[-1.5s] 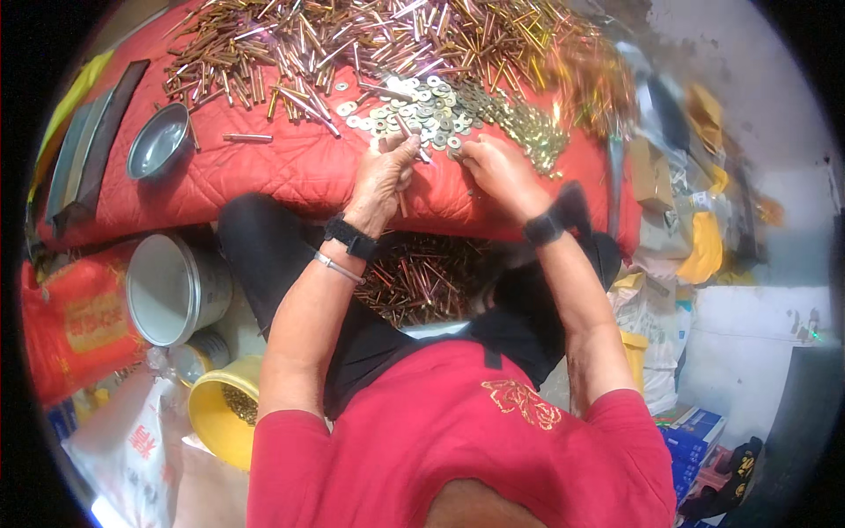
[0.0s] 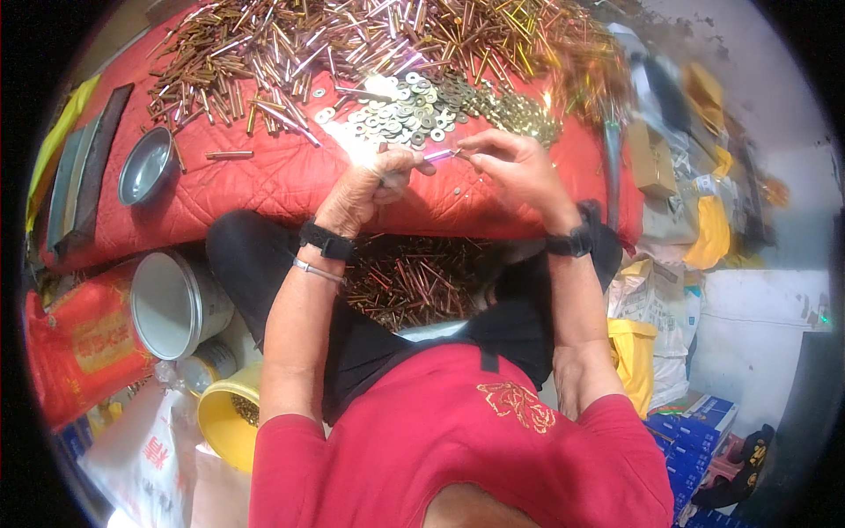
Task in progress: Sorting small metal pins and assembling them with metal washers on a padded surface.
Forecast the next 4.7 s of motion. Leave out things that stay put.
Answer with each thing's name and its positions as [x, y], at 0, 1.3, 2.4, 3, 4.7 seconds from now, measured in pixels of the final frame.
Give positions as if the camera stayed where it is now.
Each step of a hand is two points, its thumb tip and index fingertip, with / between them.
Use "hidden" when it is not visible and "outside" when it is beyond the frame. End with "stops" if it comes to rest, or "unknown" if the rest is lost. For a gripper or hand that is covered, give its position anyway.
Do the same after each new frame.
copper-colored metal tube: [436, 156] [422, 163] [415, 160] [438, 165] [435, 175]
thin brass pin: [456, 152] hidden [430, 138] [453, 152] [453, 162]
left hand: [417, 159]/[428, 170] [401, 140]/[412, 148] [414, 149]/[430, 164] [432, 165]/[439, 182] [430, 175]/[432, 192]
right hand: [472, 159]/[462, 149] [437, 126]/[433, 121] [468, 127]/[467, 118] [466, 148]/[467, 139] [460, 148]/[455, 120]

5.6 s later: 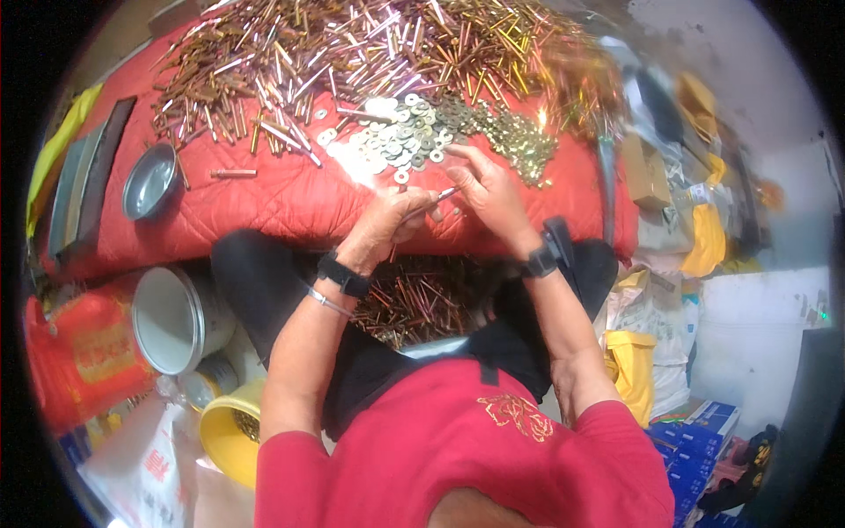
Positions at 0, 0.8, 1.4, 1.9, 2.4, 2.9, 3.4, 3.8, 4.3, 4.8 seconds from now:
copper-colored metal tube: hidden hidden [369, 185] [379, 170] [382, 164] [377, 162] [387, 161] [380, 163] [378, 171] [376, 179]
copper-colored metal tube: hidden hidden [363, 201] [380, 201] [375, 205] [374, 205] [379, 205] [373, 207] [396, 223] [385, 223]
thin brass pin: hidden hidden [471, 102] [448, 156] [448, 159] [441, 160] [433, 162] [416, 171] [399, 162] [383, 154]
left hand: [429, 192]/[431, 213] [414, 177]/[426, 190] [358, 159]/[370, 155] [375, 161]/[379, 148] [369, 153]/[372, 147] [365, 157]/[368, 149] [369, 157]/[375, 152] [367, 159]/[374, 154] [397, 173]/[397, 167] [374, 162]/[389, 170]
right hand: [456, 169]/[451, 146] [468, 92]/[469, 76] [471, 98]/[474, 91] [457, 166]/[455, 157] [453, 161]/[457, 161] [449, 159]/[451, 159] [448, 167]/[442, 157] [431, 177]/[422, 167] [409, 154]/[405, 142] [485, 135]/[490, 134]

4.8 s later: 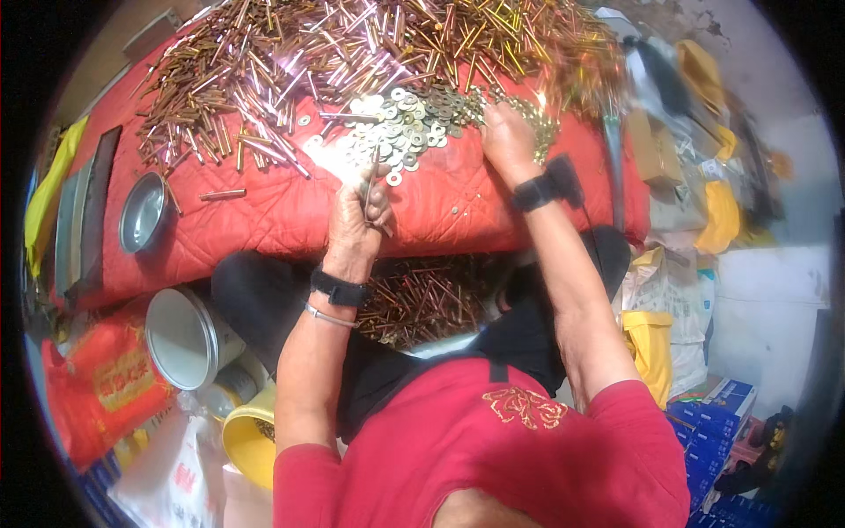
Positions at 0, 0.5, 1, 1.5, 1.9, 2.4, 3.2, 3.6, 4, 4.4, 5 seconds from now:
copper-colored metal tube: [371, 182] [403, 186] [413, 185] [423, 195] [427, 205] [441, 196] [431, 185] stops
copper-colored metal tube: [384, 227] [397, 234] [400, 241] [403, 251] [398, 259] hidden hidden hidden hidden hidden hidden
thin brass pin: [376, 156] [412, 166] [424, 168] [438, 181] [446, 191] [450, 192] [441, 178] hidden hidden hidden hidden
left hand: [367, 165]/[384, 171] [402, 173]/[412, 180] [413, 180]/[422, 189] [421, 186]/[430, 202] [425, 193]/[435, 212] [435, 200]/[435, 205] [424, 191]/[431, 202] [426, 189]/[433, 201] [426, 195]/[434, 205] [426, 190]/[432, 205] [421, 193]/[423, 208]
right hand: [484, 123]/[490, 122] [472, 142]/[475, 142] [457, 149]/[447, 149] [449, 172]/[445, 163] [457, 180]/[453, 179] [452, 176]/[462, 200] [450, 163]/[443, 134] [445, 167]/[438, 132] [444, 163]/[439, 138] [433, 170]/[428, 146] [441, 179]/[421, 164]

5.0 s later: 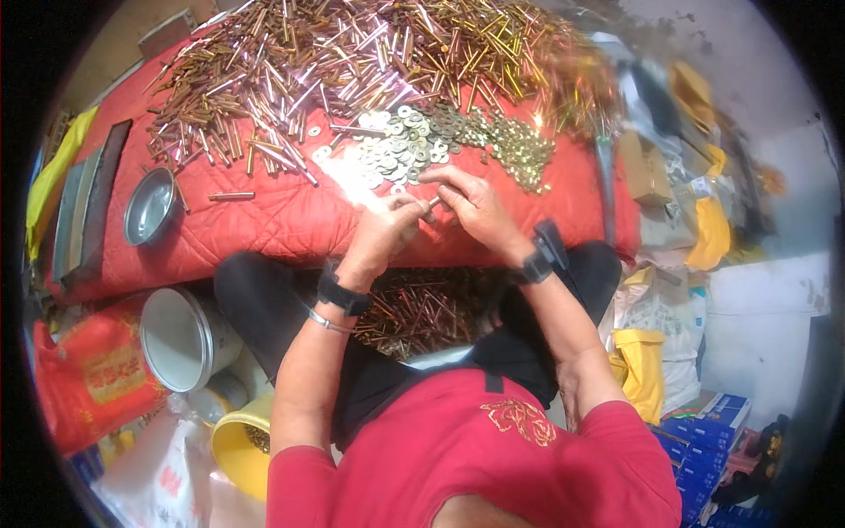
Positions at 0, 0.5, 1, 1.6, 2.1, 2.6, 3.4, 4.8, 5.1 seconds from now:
copper-colored metal tube: hidden hidden [376, 199] [379, 197] [382, 196] [388, 178] [417, 191] stops
thin brass pin: hidden hidden [482, 100] [482, 158] [460, 184] [437, 176] [434, 186] [425, 177] [431, 181]
left hand: [422, 206]/[423, 221] [414, 192]/[424, 199] [380, 182]/[381, 171] [407, 173]/[413, 162] [385, 170]/[388, 159] [376, 168]/[376, 159] [408, 191]/[415, 194] [412, 188]/[416, 190] [419, 187]/[422, 192]
right hand: [442, 193]/[424, 179] [496, 100]/[498, 98] [488, 114]/[494, 115] [482, 162]/[488, 158] [468, 196]/[464, 188] [444, 173]/[440, 172] [449, 196]/[437, 185] [447, 173]/[443, 169] [443, 175]/[443, 166]

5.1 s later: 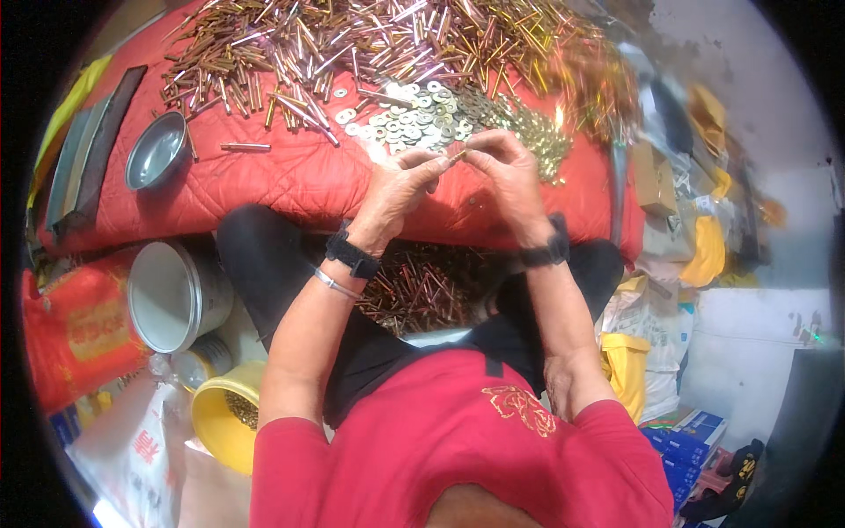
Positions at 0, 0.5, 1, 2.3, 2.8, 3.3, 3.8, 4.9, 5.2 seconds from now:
copper-colored metal tube: [446, 162] [457, 180] [457, 172] [454, 173] [454, 178] [452, 182] hidden hidden hidden
thin brass pin: [458, 156] [467, 178] [468, 169] [465, 169] hidden hidden hidden hidden hidden
bunch of copper-colored tubes: hidden hidden hidden hidden hidden hidden [315, 105] [294, 103] [334, 119]
left hand: [446, 160]/[447, 166] [452, 176]/[452, 184] [451, 171]/[451, 178] [450, 173]/[452, 181] [451, 173]/[450, 183] [447, 179]/[447, 190] [454, 232]/[455, 223] [303, 111]/[284, 117] [329, 103]/[331, 104]
right hand: [471, 152]/[472, 143] [473, 170]/[479, 169] [478, 158]/[469, 168] [468, 159]/[471, 128] [470, 157]/[465, 134] [470, 163]/[466, 142] [462, 207]/[442, 203] [477, 83]/[485, 80] [499, 72]/[503, 71]

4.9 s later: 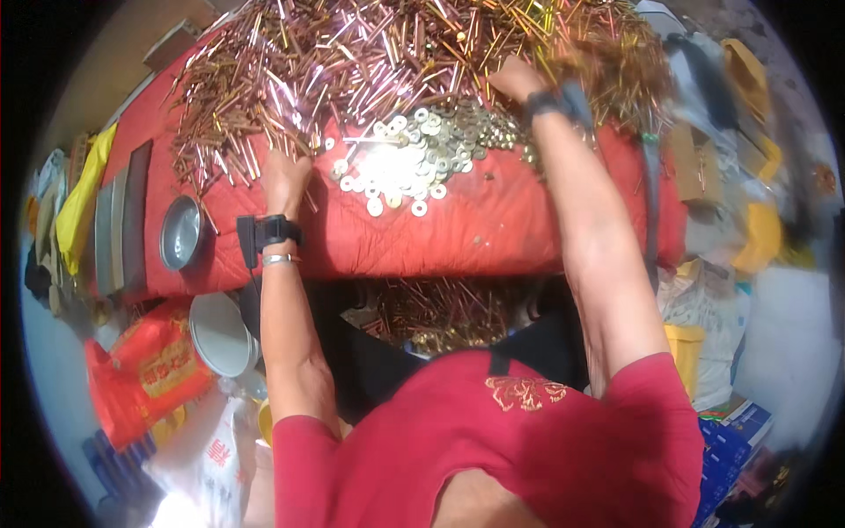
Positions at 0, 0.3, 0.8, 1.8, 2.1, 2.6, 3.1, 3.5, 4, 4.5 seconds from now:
bunch of copper-colored tubes: [293, 156] [330, 171] [353, 157] [375, 203] [395, 208] [400, 214] [407, 212] [410, 214] [432, 218] [421, 227]
thin brass pin: hidden hidden [474, 152] [516, 192] [540, 205] [494, 205] [485, 202] [465, 215] [451, 196] [438, 180]
flat metal washer: hidden hidden hidden [486, 202] [486, 202] [486, 203] [485, 205] [470, 217] hidden hidden
left hand: [306, 157]/[291, 164] [325, 150]/[328, 149] [361, 144]/[367, 136] [372, 181]/[380, 176] [410, 195]/[412, 183] [417, 200]/[417, 191] [420, 198]/[422, 187] [421, 191]/[421, 185] [447, 197]/[447, 193] [416, 198]/[433, 200]
right hand: [485, 81]/[497, 75] [507, 67]/[512, 63] [477, 161]/[481, 154] [513, 199]/[520, 192] [547, 213]/[550, 209] [501, 208]/[500, 202] [497, 203]/[494, 202] [478, 223]/[473, 212] [462, 173]/[453, 164] [493, 175]/[497, 167]

